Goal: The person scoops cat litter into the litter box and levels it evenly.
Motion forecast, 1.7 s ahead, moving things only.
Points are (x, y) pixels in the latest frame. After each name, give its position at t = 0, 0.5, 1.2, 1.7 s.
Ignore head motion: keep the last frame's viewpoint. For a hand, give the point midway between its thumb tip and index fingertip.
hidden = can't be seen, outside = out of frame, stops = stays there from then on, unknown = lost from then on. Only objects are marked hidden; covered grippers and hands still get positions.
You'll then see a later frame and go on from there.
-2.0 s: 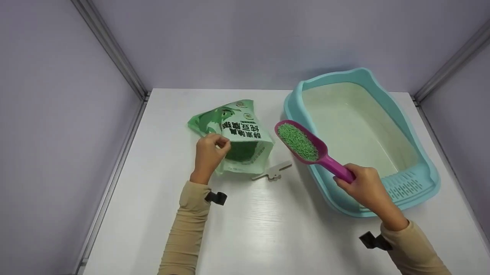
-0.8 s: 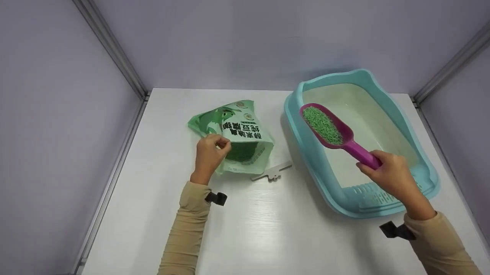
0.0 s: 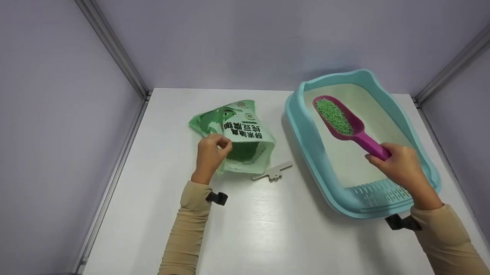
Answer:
magenta plastic scoop: (348, 126) (354, 121) (357, 120) (351, 122)
right hand: (371, 154) (376, 147) (376, 144) (370, 143)

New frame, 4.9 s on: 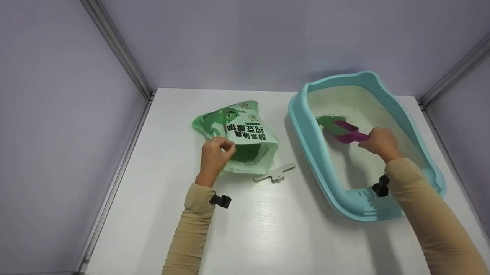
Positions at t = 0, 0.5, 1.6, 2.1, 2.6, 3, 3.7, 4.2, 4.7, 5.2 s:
magenta plastic scoop: (346, 133) (360, 135) (359, 145) (367, 149) (374, 150) (371, 147) (366, 145) (367, 143) (365, 140) (365, 139)
right hand: (364, 143) (373, 146) (377, 155) (385, 159) (392, 162) (389, 162) (385, 164) (388, 162) stops

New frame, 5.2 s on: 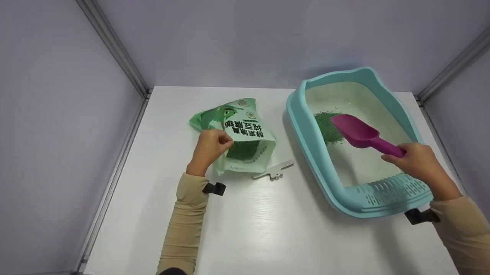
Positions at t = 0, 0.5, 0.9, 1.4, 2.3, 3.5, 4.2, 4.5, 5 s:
magenta plastic scoop: (363, 135) (356, 133) (346, 134) (330, 139) (303, 152) (283, 161) (270, 162) stops
right hand: (386, 156) (381, 155) (373, 157) (358, 161) (333, 170) (312, 175) (295, 175) (293, 173) (289, 176)

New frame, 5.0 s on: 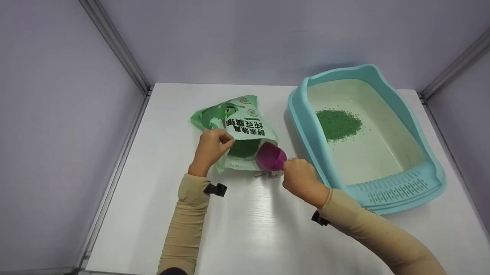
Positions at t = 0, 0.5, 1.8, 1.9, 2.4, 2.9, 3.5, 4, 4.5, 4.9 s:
magenta plastic scoop: (272, 158) (269, 159) (263, 157) (263, 157) (259, 157) (256, 157) (256, 156) (256, 156) stops
right hand: (291, 175) (285, 172) (279, 174) (278, 173) (277, 172) (274, 172) (272, 172) (273, 172) (277, 178) (276, 179)

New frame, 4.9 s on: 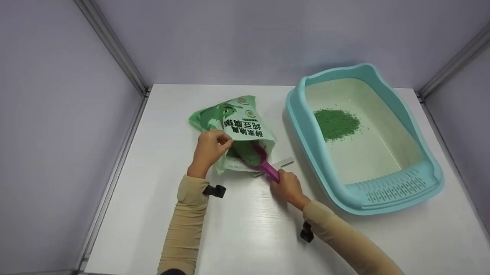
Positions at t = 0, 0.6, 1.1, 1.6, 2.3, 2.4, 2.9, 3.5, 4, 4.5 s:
magenta plastic scoop: (257, 160) (258, 164) (259, 165) (261, 166) (263, 169) (263, 169) (268, 168) (275, 164) (283, 162) (297, 155)
right hand: (275, 179) (282, 187) (283, 188) (288, 188) (293, 190) (294, 190) (301, 190) (307, 186) (315, 187) (326, 182)

